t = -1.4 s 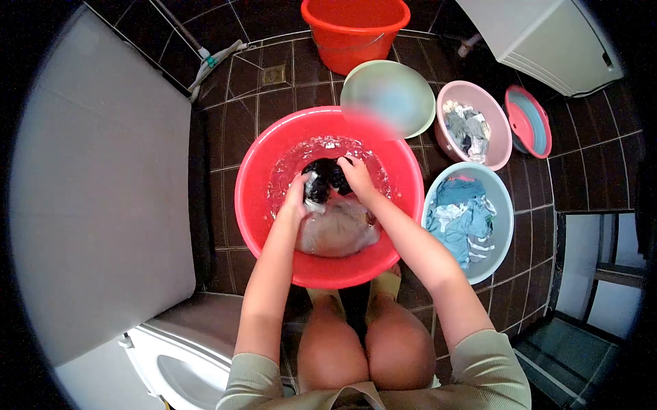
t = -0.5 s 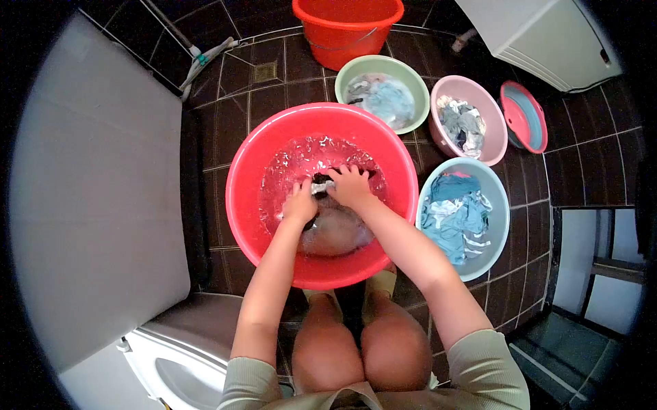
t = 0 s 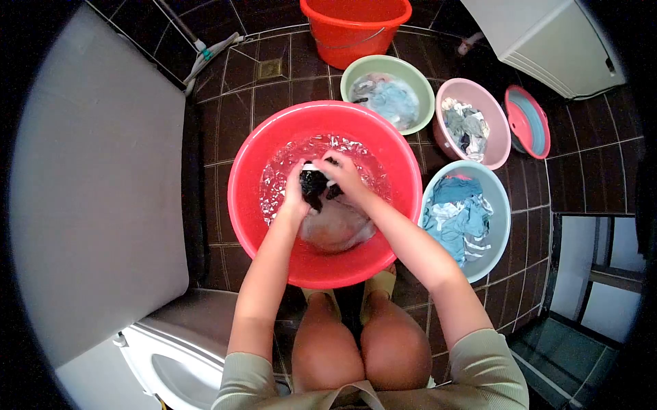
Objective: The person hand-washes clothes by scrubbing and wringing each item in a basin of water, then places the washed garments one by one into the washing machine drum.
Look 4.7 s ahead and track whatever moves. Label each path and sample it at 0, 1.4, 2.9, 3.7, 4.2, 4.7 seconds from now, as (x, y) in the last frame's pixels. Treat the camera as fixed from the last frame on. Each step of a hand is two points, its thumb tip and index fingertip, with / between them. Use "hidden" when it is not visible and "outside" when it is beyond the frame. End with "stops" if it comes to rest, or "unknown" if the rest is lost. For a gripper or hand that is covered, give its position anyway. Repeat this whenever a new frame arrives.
black and white garment: (317, 184) (323, 197) (313, 158) (322, 181) (334, 219) (332, 233)
left hand: (300, 160)/(315, 163) (313, 168)/(329, 175) (297, 158)/(312, 146) (337, 197)/(336, 181) (319, 214)/(336, 194) (320, 233)/(332, 214)
right hand: (318, 164)/(321, 168) (315, 168)/(323, 168) (325, 169)/(329, 148) (329, 189)/(320, 170) (322, 226)/(329, 230) (326, 241)/(321, 231)

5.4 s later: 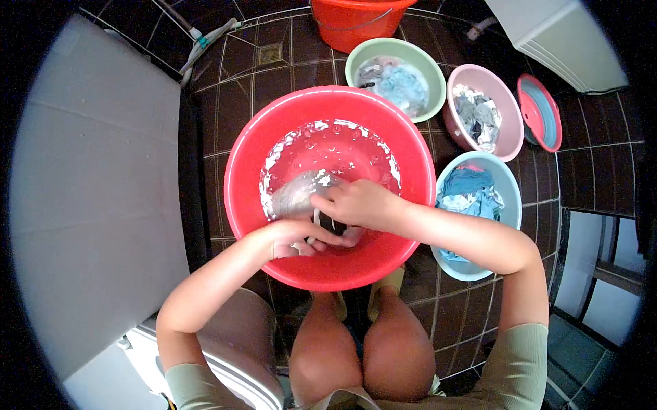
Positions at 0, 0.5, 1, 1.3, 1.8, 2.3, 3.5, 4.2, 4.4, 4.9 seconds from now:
black and white garment: (327, 222) (329, 227) (327, 224) (333, 224) (332, 238) (322, 114) hidden hidden hidden hidden
left hand: (340, 240)/(343, 233) (317, 227)/(338, 204) (320, 218)/(324, 207) (324, 221)/(327, 205) (316, 259)/(309, 229) (301, 134)/(288, 126) unknown
right hand: (341, 216)/(326, 198) (318, 248)/(333, 247) (315, 243)/(334, 246) (322, 247)/(330, 246) (351, 255)/(353, 216) (339, 136)/(333, 99) unknown

